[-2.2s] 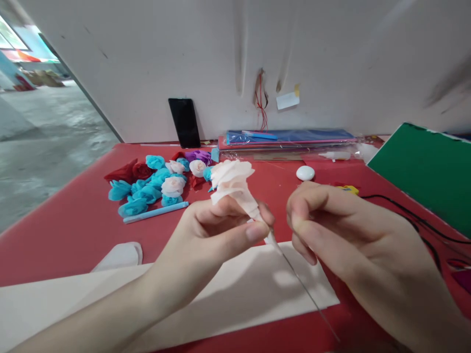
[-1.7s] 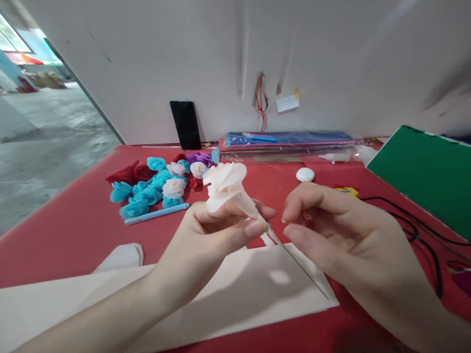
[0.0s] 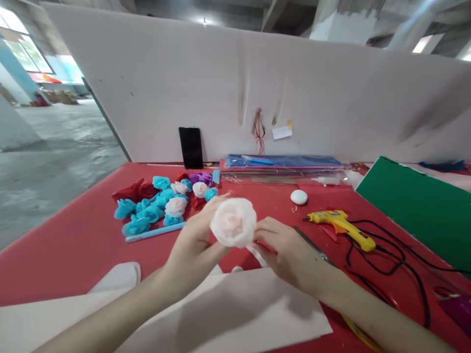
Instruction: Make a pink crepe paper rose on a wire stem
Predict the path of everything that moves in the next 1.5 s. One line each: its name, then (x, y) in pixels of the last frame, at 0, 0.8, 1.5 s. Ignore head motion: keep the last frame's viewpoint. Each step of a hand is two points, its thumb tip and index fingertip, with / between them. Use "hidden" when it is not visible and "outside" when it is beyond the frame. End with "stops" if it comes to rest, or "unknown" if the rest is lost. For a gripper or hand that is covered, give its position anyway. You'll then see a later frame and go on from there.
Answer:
pink crepe paper rose: (234, 223) (215, 175) (196, 206)
left hand: (240, 227)/(245, 237) (226, 197)/(219, 206) (200, 213)/(199, 216)
right hand: (257, 241)/(255, 252) (285, 240)/(282, 250) (272, 243)/(276, 257)

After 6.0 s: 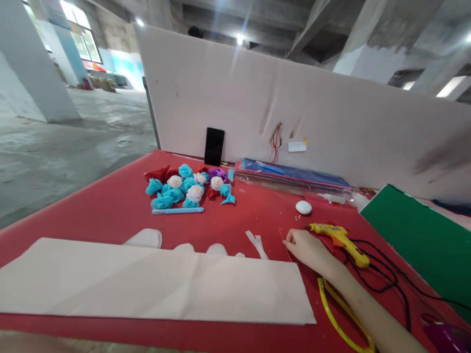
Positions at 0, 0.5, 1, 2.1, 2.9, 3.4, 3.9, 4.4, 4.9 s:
thin wire stem: (285, 245) (274, 239) (270, 236) hidden (257, 274) hidden hidden hidden (287, 239)
small pink paper petal: (240, 255) (240, 255) hidden (240, 262) (239, 262) (238, 262) (240, 261) (252, 245) (256, 248)
right hand: (282, 243)/(285, 239) (276, 244)/(278, 240) (274, 242)/(277, 246) (264, 262)/(262, 267) (250, 268)/(248, 271) (261, 262)/(257, 267) (265, 253)/(262, 258) (262, 246)/(258, 248) (263, 240)/(259, 250)

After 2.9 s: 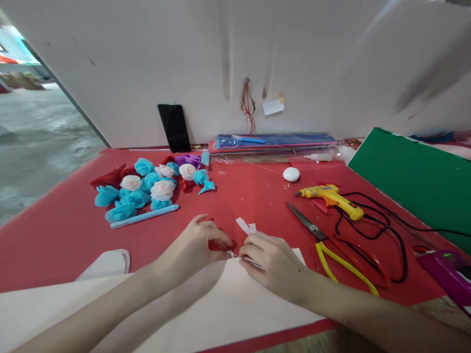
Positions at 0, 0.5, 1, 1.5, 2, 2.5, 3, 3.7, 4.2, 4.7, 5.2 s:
thin wire stem: (252, 263) hidden hidden hidden (275, 222) (275, 204) (271, 203) (272, 202) (278, 195) hidden hidden
long pink crepe paper sheet: (188, 312) (188, 312) (188, 312) (188, 312) (188, 312) (188, 312) (204, 309) (110, 312) (206, 310) (159, 316) (159, 316)
small pink paper petal: (231, 254) (230, 254) (230, 254) (234, 240) (238, 243) (248, 226) (245, 219) (247, 218) (253, 211) (232, 245) (226, 256)
left hand: (231, 255)/(231, 251) (228, 254)/(231, 253) (230, 253)/(231, 249) (231, 232)/(230, 223) (228, 243)/(233, 223) (236, 256)/(236, 259) (211, 274)/(219, 281) (198, 323)/(204, 331) (199, 281)/(219, 271) (183, 235)/(193, 238) (223, 255)/(224, 258)
right hand: (243, 258)/(242, 261) (253, 248)/(250, 255) (256, 239)/(253, 245) (244, 239)/(243, 241) (243, 232)/(242, 245) (254, 219)/(252, 225) (254, 211)/(253, 219) (256, 210)/(256, 219) (262, 204)/(261, 209) (235, 234)/(238, 243) (226, 249)/(231, 260)

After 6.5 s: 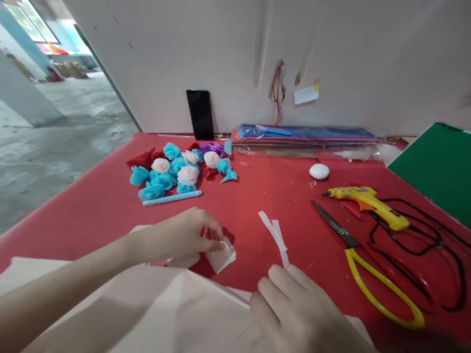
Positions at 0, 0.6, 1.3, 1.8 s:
thin wire stem: hidden (243, 330) (245, 352) (242, 352)
long pink crepe paper sheet: (173, 314) (167, 317) (161, 330) (145, 330)
small pink paper petal: (219, 253) (219, 254) (220, 258) (195, 239)
stack of small pink petals: (222, 258) (222, 258) (221, 261) (196, 241)
left hand: (226, 244)/(219, 254) (217, 236)/(222, 227) (212, 246)/(218, 245) (194, 239)/(187, 235)
right hand: (276, 294)/(270, 325) (279, 291)/(270, 319) (272, 305)/(260, 337) (267, 302)/(262, 334)

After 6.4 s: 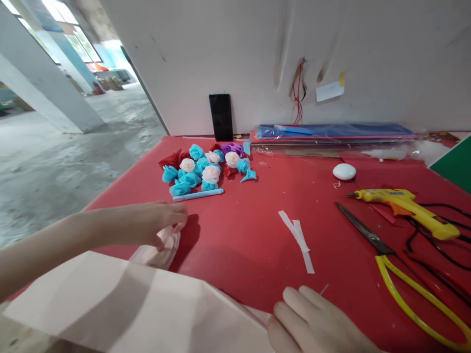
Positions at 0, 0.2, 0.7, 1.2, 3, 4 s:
thin wire stem: hidden hidden (269, 302) (310, 159) hidden hidden
long pink crepe paper sheet: (151, 312) (155, 308) (209, 285) (265, 273) (265, 273) (261, 278)
stack of large pink petals: (157, 253) (154, 253) (261, 189) (285, 175) hidden (289, 179)
light blue stick: (198, 194) (198, 194) (198, 194) (198, 194) (292, 176) (288, 177)
left hand: (159, 241)/(172, 236) (158, 240)/(167, 241) (259, 181)/(257, 177) (293, 165)/(292, 161) unknown
right hand: (297, 312)/(282, 333) (297, 311)/(286, 336) (284, 281)/(286, 300) (307, 174)/(301, 176) (293, 187)/(289, 183) (301, 216)/(302, 209)

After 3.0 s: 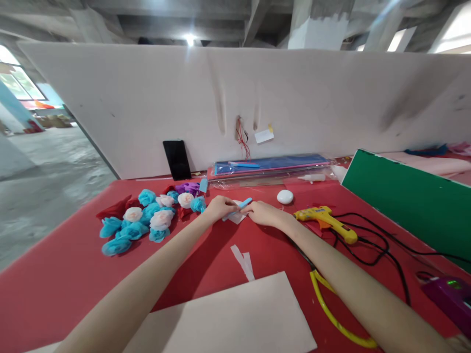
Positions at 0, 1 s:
long pink crepe paper sheet: (213, 322) (209, 331)
right hand: (242, 219)/(240, 214) (246, 247)/(249, 239)

